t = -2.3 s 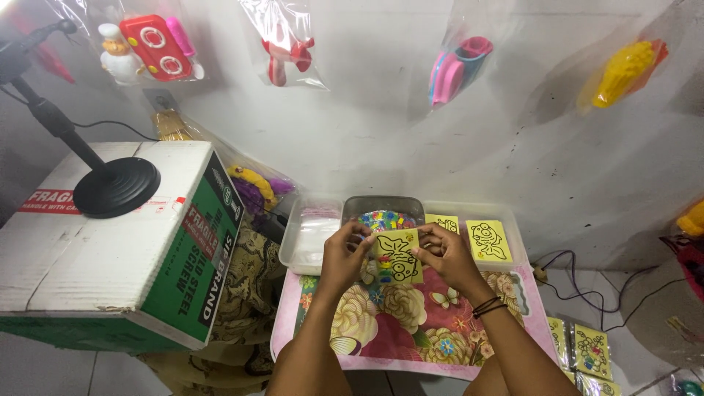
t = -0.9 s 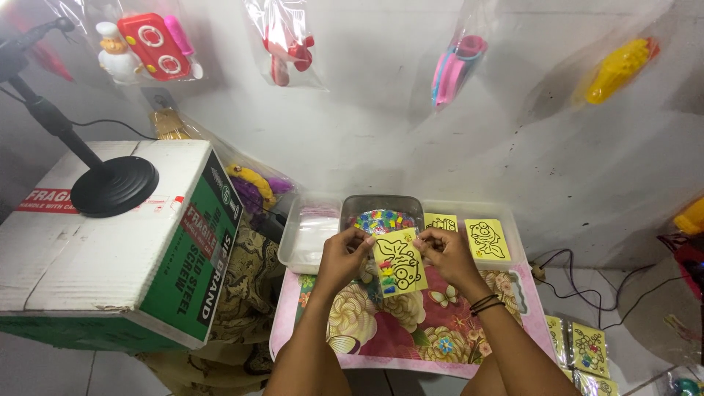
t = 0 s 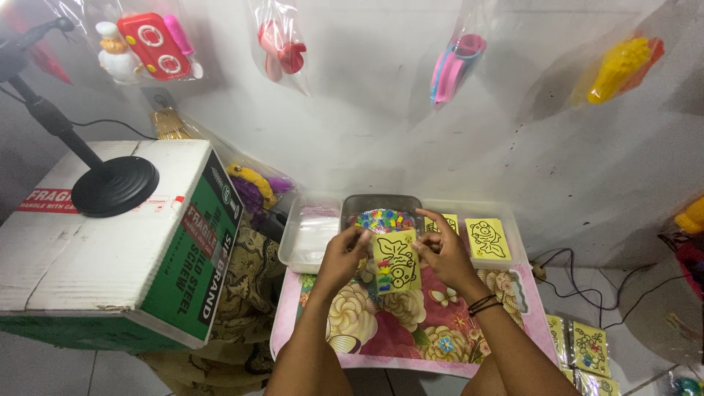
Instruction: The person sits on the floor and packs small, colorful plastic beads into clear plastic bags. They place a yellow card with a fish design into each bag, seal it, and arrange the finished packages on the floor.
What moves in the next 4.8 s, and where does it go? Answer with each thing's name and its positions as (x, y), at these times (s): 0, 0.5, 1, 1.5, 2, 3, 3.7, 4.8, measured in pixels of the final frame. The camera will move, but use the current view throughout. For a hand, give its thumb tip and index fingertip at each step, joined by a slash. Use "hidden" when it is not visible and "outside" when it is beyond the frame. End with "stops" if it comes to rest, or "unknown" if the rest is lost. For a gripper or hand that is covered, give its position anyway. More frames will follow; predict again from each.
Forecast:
bagged yellow fish card with beads: (396, 262) (400, 255) (404, 253) (399, 259) (401, 262) (524, 289) outside outside
left hand: (372, 233)/(377, 238) (385, 258)/(378, 259) (381, 250)/(379, 258) (377, 237)/(376, 239) (383, 244)/(380, 243) (310, 249)/(310, 253) (315, 235)/(315, 241) (332, 249)/(332, 252)
right hand: (418, 245)/(419, 210) (421, 237)/(425, 207) (425, 237)/(427, 209) (415, 243)/(415, 225) (420, 244)/(419, 240) (549, 278)/(547, 277) outside outside

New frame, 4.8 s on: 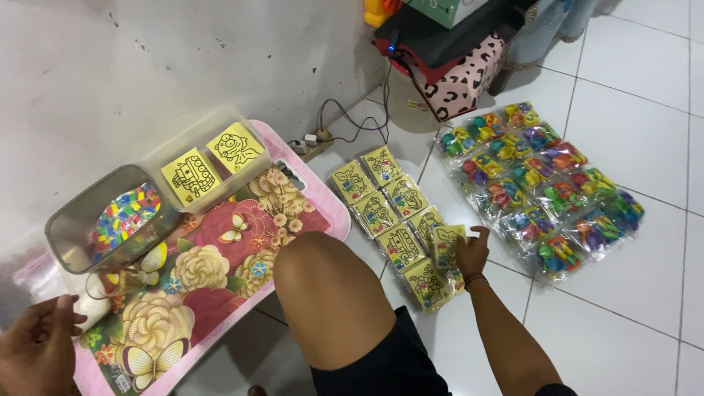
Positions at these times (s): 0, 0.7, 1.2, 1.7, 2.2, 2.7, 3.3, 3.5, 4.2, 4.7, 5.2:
bagged yellow fish card with beads: (448, 246) (377, 210) (370, 206) stops
left hand: (64, 296)/(71, 296) (79, 286)/(84, 301) (99, 260)/(104, 272) (99, 258)/(101, 270) (103, 261)/(112, 275) (107, 262)/(111, 268) (111, 265)/(118, 269) (111, 266)/(117, 269) (116, 264)/(123, 270) stops
right hand: (462, 238)/(470, 232) (386, 202)/(389, 196) (357, 216)/(365, 203) (355, 220)/(364, 206) (362, 221)/(364, 203) (355, 213)/(365, 202) (366, 217)/(376, 194) (360, 217)/(377, 195) (355, 216)/(375, 200) (366, 224)/(373, 203) (361, 222)/(372, 207)

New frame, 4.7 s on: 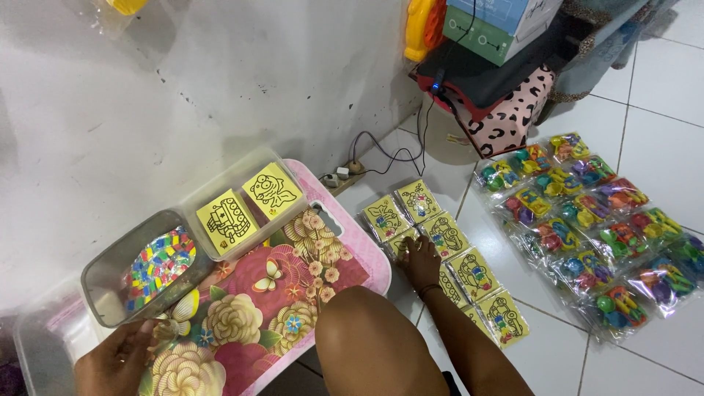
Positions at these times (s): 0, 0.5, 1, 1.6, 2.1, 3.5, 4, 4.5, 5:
clear plastic bag: hidden hidden hidden hidden hidden hidden (69, 329) outside (112, 290)
left hand: (148, 326)/(152, 328) (150, 326)/(154, 328) (149, 328)/(153, 327) (140, 326)/(144, 327) (146, 311)/(135, 294) (118, 314)/(133, 318) (101, 324)/(117, 331) (7, 347)/(18, 329) (135, 335)/(141, 332)
right hand: (399, 263)/(407, 241) (394, 261)/(405, 245) (396, 256)/(404, 244) (328, 212)/(330, 205) (224, 307)/(252, 296) (240, 327)/(256, 305) (227, 326)/(240, 306) (136, 322)/(188, 335) (132, 278)/(148, 275)

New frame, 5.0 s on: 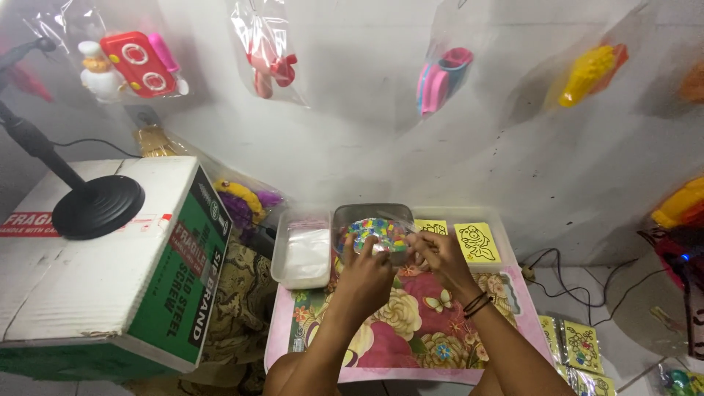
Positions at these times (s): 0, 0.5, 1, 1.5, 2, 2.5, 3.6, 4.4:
clear plastic bag: (391, 236) (391, 243) (388, 244) (386, 250) (385, 252) (386, 258) (381, 255) (380, 241)
left hand: (389, 271)/(387, 272) (383, 262)/(381, 246) (381, 259)/(374, 255) (369, 267)/(359, 265) (365, 265)/(356, 264) (371, 274)/(365, 272) (371, 253)/(367, 256) (358, 245)/(354, 253)
right hand: (409, 238)/(403, 242) (412, 244)/(408, 242) (422, 239)/(417, 237) (416, 243)/(413, 242) (419, 243)/(416, 244) (409, 260)/(396, 268) (419, 243)/(399, 267) (485, 212)/(455, 226)

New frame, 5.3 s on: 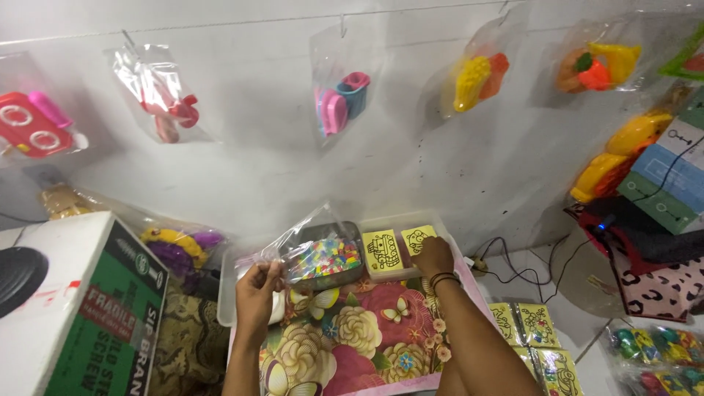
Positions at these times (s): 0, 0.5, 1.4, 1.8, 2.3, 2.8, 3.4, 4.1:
clear plastic bag: (295, 242) (300, 243) (296, 244) (291, 242) (294, 252) (300, 255) (304, 256) (308, 260)
yellow fish card: (420, 241) (424, 241) (422, 243) (369, 252) (353, 251) (371, 229) (366, 233) (356, 244)
right hand: (414, 259)/(422, 259) (394, 236)/(410, 255) (406, 239)/(408, 244) (375, 243)/(369, 238) (377, 251)/(360, 240) (387, 242)/(403, 214) (388, 238)/(390, 230) (383, 238)/(382, 236)

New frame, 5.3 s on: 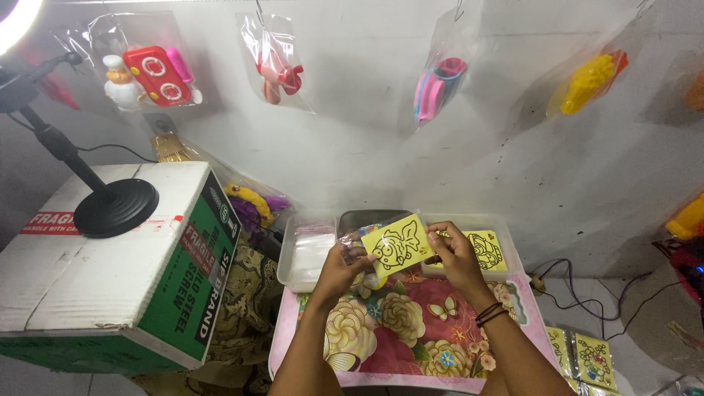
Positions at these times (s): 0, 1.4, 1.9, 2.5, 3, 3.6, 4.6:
clear plastic bag: (376, 246) (379, 261) (383, 258) (394, 247) (393, 251) (386, 259) (389, 254)
yellow fish card: (397, 245) (374, 262) (380, 259) (383, 249) (381, 252) (376, 259) (373, 258)
left hand: (379, 258)/(369, 236) (383, 267)/(376, 244) (382, 259)/(378, 252) (373, 255)/(373, 249) (373, 254)/(373, 253) (375, 254)/(374, 262) (374, 254)/(374, 259)
right hand: (431, 235)/(427, 231) (411, 260)/(402, 252) (415, 256)/(409, 245) (421, 249)/(415, 233) (420, 252)/(410, 231) (420, 248)/(408, 246) (427, 244)/(428, 244)

